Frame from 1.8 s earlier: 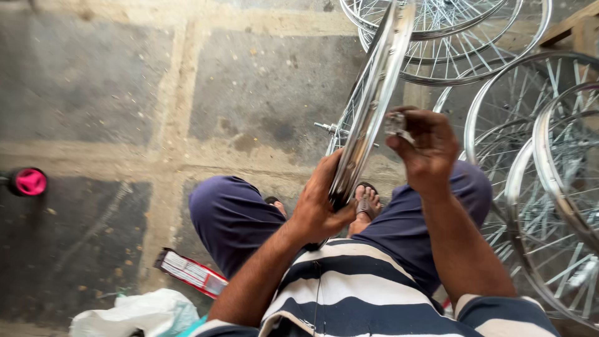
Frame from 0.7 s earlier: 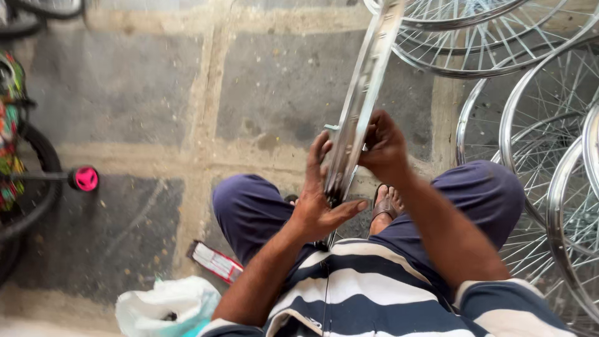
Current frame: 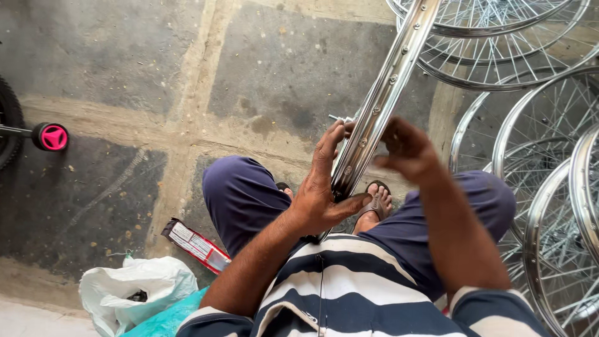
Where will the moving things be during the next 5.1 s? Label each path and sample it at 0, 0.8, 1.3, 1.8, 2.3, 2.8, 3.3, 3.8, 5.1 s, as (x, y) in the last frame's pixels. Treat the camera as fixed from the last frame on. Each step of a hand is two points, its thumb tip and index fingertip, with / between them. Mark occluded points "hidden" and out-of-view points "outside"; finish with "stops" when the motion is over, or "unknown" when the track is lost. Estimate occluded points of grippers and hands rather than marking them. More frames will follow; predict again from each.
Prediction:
chrome spoked bicycle wheel: (374, 112) (376, 129) (373, 115) (372, 119) (382, 99) (384, 110) (382, 108) stops
left hand: (370, 202)/(339, 129) (365, 200)/(345, 137) (352, 198)/(340, 133) (353, 200)/(342, 136) (360, 193)/(346, 128) (363, 194)/(354, 131) (365, 195)/(355, 131) (366, 187)/(350, 130) (356, 194)/(346, 133)
right hand: (383, 165)/(389, 119) (358, 145)/(366, 133) (371, 153)/(354, 138) (340, 145)/(343, 121) (355, 137)/(373, 137) (385, 150)/(367, 132) (349, 136)/(351, 115) (366, 139)/(370, 120) (342, 141)/(345, 127)

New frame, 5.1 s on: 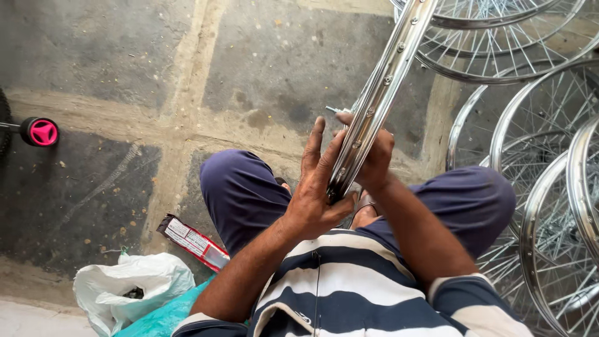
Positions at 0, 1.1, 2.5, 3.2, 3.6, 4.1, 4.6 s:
chrome spoked bicycle wheel: (374, 108) (387, 106) (383, 129) (393, 136) (386, 136) (392, 127) (389, 131)
small metal spoke wrench: hidden hidden (400, 154) (416, 163) (407, 168) (406, 166) (405, 163)
left hand: (351, 196)/(341, 135) (368, 188)/(360, 121) (362, 147)/(378, 141) (368, 153)/(390, 144) (363, 153)/(376, 141) (367, 146)/(388, 140) (356, 152)/(377, 144)
right hand: (336, 142)/(339, 127) (388, 143)/(389, 130) (374, 154)/(383, 140) (388, 155)/(396, 142) (382, 167)/(385, 146) (381, 172)/(383, 136) (377, 160)/(388, 154)

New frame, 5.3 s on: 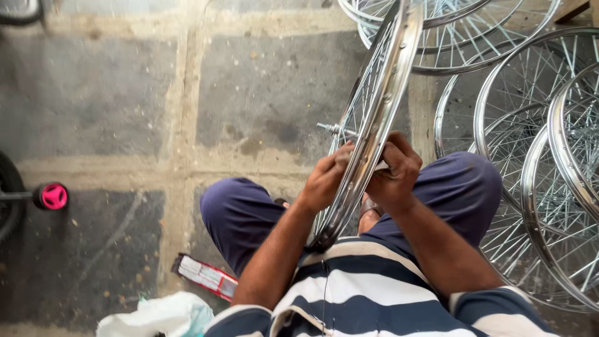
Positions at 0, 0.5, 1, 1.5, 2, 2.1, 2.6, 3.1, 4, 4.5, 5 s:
chrome spoked bicycle wheel: (372, 126) (375, 130) (367, 131) (370, 132) (368, 131) (365, 130) (359, 132) (358, 119) (359, 133) (357, 125) (354, 126)
small metal spoke wrench: (382, 166) (387, 163) (388, 164) (376, 172) (379, 168) (376, 164) (371, 166) (367, 167) hidden hidden (370, 157)
left hand: (345, 157)/(361, 147) (351, 145)/(364, 141) (356, 148)/(371, 155) (333, 152)/(355, 145) (344, 154)/(363, 144) (345, 153)/(354, 140) (348, 156)/(362, 163) (373, 148)/(345, 83) (355, 188)/(308, 127) (360, 191)/(313, 126) (360, 190)/(318, 124)
right hand: (350, 155)/(362, 146) (361, 157)/(363, 141) (366, 175)/(363, 143) (339, 161)/(356, 149) (353, 171)/(349, 148) (341, 161)/(350, 142) (363, 177)/(353, 151) (347, 178)/(348, 156) (336, 160)/(353, 154) (331, 150)/(337, 132) (347, 166)/(364, 148)

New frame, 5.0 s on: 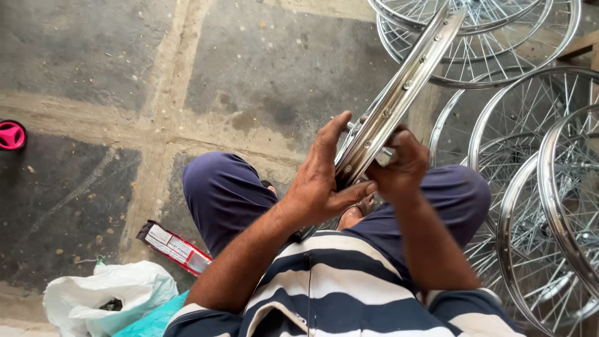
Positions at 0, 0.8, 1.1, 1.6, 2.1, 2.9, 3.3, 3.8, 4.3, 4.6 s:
chrome spoked bicycle wheel: (379, 122) (372, 137) (381, 135) (358, 154) (346, 162) (402, 124) (403, 127) (396, 128) stops
small metal spoke wrench: (385, 156) hidden hidden hidden hidden (394, 168) (393, 166) (392, 164) stops
left hand: (372, 189)/(341, 113) (372, 209)/(350, 133) (372, 203)/(353, 127) (412, 177)/(396, 125) (416, 182)/(394, 135) (386, 209)/(371, 140) (383, 206)/(372, 141) (380, 204)/(366, 138) stops
right hand: (358, 162)/(380, 146) (346, 155)/(354, 133) (367, 153)/(361, 137) (375, 169)/(382, 156) (368, 154)/(377, 135) (368, 163)/(388, 158) (388, 173)/(374, 157) (367, 155)/(372, 138) (369, 145)/(386, 145) (380, 178)/(385, 151)

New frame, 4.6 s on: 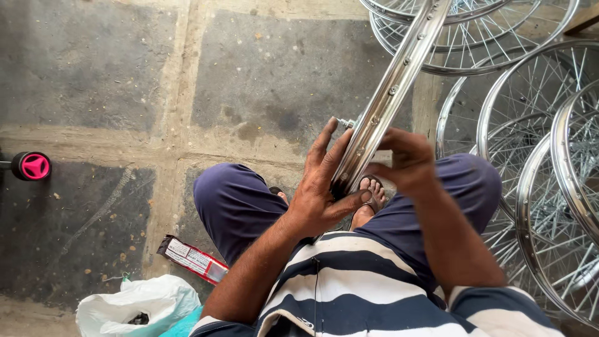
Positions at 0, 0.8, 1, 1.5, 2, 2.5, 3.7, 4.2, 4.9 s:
chrome spoked bicycle wheel: (379, 112) (378, 119) (382, 115) (374, 126) (377, 132) (380, 135) (381, 133) (391, 129) (390, 127)
small metal spoke wrench: (383, 150) (390, 144) (392, 143) (383, 146) (396, 151) (406, 158) (397, 165) hidden hidden
left hand: (370, 198)/(350, 133) (356, 203)/(342, 150) (349, 216)/(338, 176) (321, 165)/(338, 145) (355, 153)/(369, 138) (370, 142)/(382, 136) (364, 155)/(380, 147) (367, 149)/(385, 146) (369, 148)/(386, 150)
right hand: (369, 169)/(372, 142) (378, 155)/(400, 128) (378, 155)/(382, 135) (369, 141)/(375, 127) (378, 156)/(379, 143) (378, 163)/(375, 133) (373, 176)/(368, 146) (378, 174)/(371, 145) (385, 173)/(375, 143)

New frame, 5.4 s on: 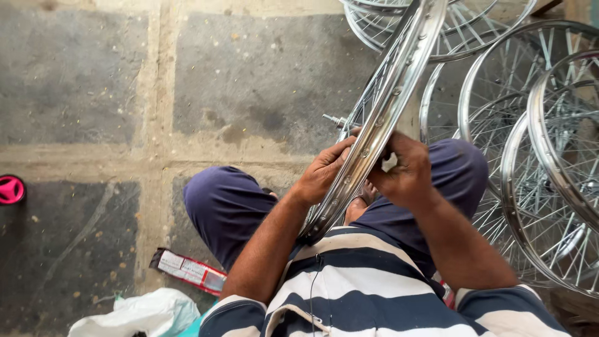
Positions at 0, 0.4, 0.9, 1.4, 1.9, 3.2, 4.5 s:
chrome spoked bicycle wheel: (376, 122) (377, 126) (371, 128) (378, 126) (367, 137) (357, 126) (368, 119)
small metal spoke wrench: (389, 162) (387, 159) (386, 162) (385, 166) (382, 168) (371, 163) (377, 142)
left hand: (345, 154)/(364, 141) (348, 144)/(361, 138) (354, 148)/(372, 152) (342, 148)/(364, 142) (345, 154)/(362, 151) (363, 162)/(346, 100) (350, 190)/(330, 132)
right hand: (361, 163)/(361, 132) (356, 148)/(370, 141) (367, 179)/(361, 150) (350, 154)/(366, 144) (364, 175)/(350, 142) (350, 162)/(358, 136) (354, 141)/(362, 131)

